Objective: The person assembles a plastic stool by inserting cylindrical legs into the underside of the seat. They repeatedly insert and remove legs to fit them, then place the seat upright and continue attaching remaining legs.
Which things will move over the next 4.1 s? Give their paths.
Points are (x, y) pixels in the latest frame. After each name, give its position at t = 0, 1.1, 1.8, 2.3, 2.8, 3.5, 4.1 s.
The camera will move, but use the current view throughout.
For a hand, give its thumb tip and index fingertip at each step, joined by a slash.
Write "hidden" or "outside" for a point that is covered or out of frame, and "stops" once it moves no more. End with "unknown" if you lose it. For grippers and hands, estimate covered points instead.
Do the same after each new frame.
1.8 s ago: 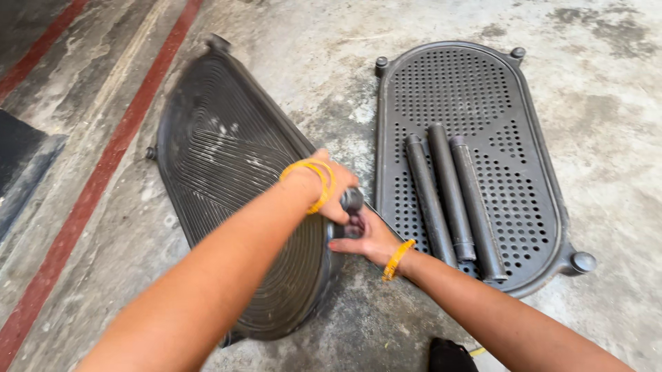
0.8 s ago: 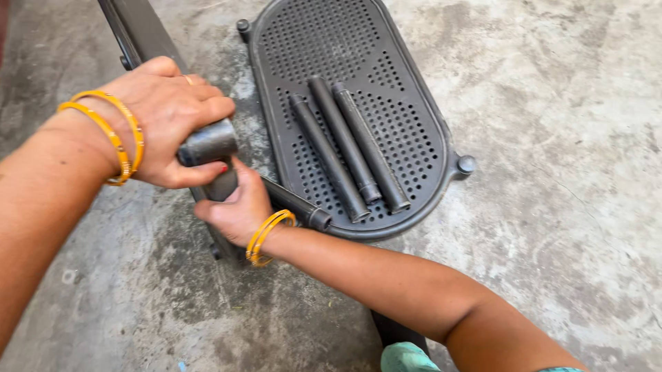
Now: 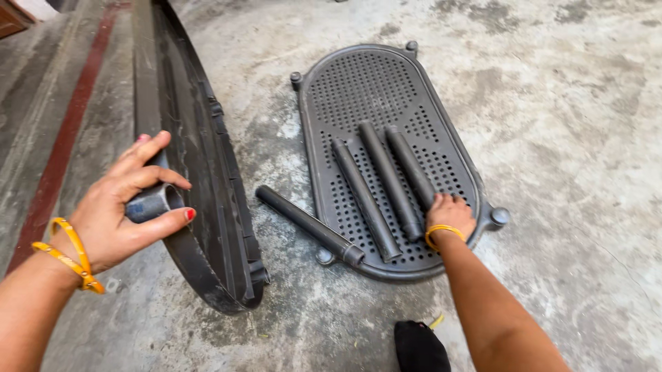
dark oval plastic stool seat: (197, 155) (191, 161) (201, 162) (188, 162) (175, 162) (154, 166) (61, 240)
gray cylindrical stool leg: (309, 225) (349, 173) (356, 187) (356, 187) (356, 187) (341, 231) hidden
gray cylindrical stool leg: (414, 174) (436, 176) (454, 161) (416, 174) (410, 198) stops
left hand: (188, 219)/(184, 189) (186, 208)/(182, 183) (181, 208)/(178, 181) (178, 216)/(172, 188) (185, 221)/(179, 191) (157, 232)/(146, 164) (96, 326)/(63, 249)
right hand: (434, 195)/(443, 193) (366, 207)/(371, 183) (491, 181)/(516, 197) (405, 196)/(434, 181) (309, 279)/(290, 245) (361, 279)/(352, 247) (373, 343)/(341, 250)

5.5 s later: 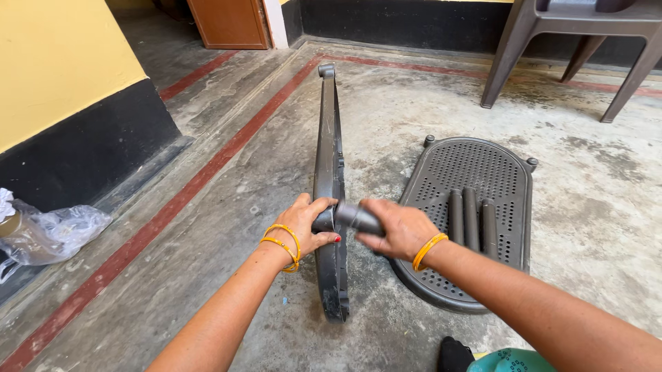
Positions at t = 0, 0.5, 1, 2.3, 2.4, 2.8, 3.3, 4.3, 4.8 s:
gray cylindrical stool leg: (364, 219) (457, 212) (454, 220) (448, 219) (454, 220) (459, 223) (442, 222) (444, 228) (449, 233)
left hand: (337, 241)/(335, 204) (338, 245)/(337, 206) (338, 238)/(336, 200) (343, 239)/(322, 202) (342, 238)/(322, 203) (343, 242)/(322, 205) (341, 242)/(322, 205) (340, 241)/(321, 202) (340, 242)/(323, 195)
right hand: (359, 237)/(364, 204) (378, 220)/(362, 205) (375, 236)/(359, 216) (409, 223)/(385, 198) (393, 221)/(371, 199) (384, 239)/(362, 219) (381, 222)/(362, 202) (373, 226)/(363, 213) (368, 224)/(351, 200)

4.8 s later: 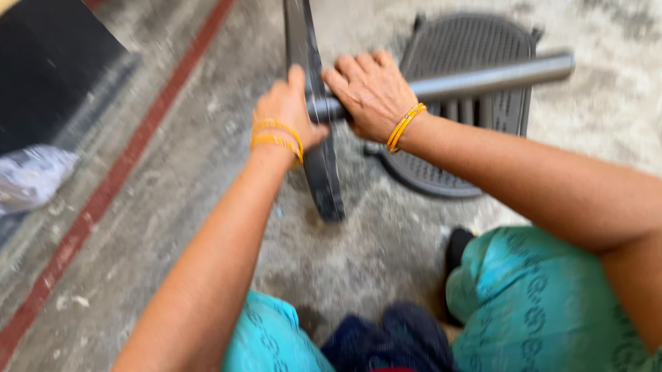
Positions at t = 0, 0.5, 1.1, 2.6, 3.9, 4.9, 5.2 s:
dark oval plastic stool seat: (310, 83) (333, 146) (323, 89) (316, 87) stops
gray cylindrical stool leg: (445, 87) (371, 101) (437, 83) (429, 88) (441, 78) (445, 80) (445, 85)
left hand: (323, 134)/(295, 79) (324, 129)/(308, 93) (322, 124)/(298, 84) (315, 127)/(290, 86) (317, 125)/(292, 84) (328, 125)/(303, 82) (332, 126)/(307, 83)
right hand: (352, 107)/(328, 80) (390, 121)/(371, 103) (356, 95)/(349, 79) (373, 117)/(352, 86) (378, 84)/(373, 73) (390, 103)/(369, 82) (396, 128)/(378, 109)

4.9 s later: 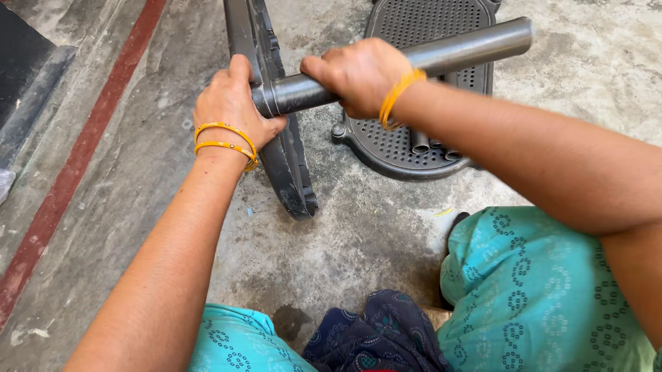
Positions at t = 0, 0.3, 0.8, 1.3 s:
right hand: (345, 95)/(320, 74) (353, 121)/(333, 102) (314, 83)/(299, 68) (336, 118)/(310, 91)

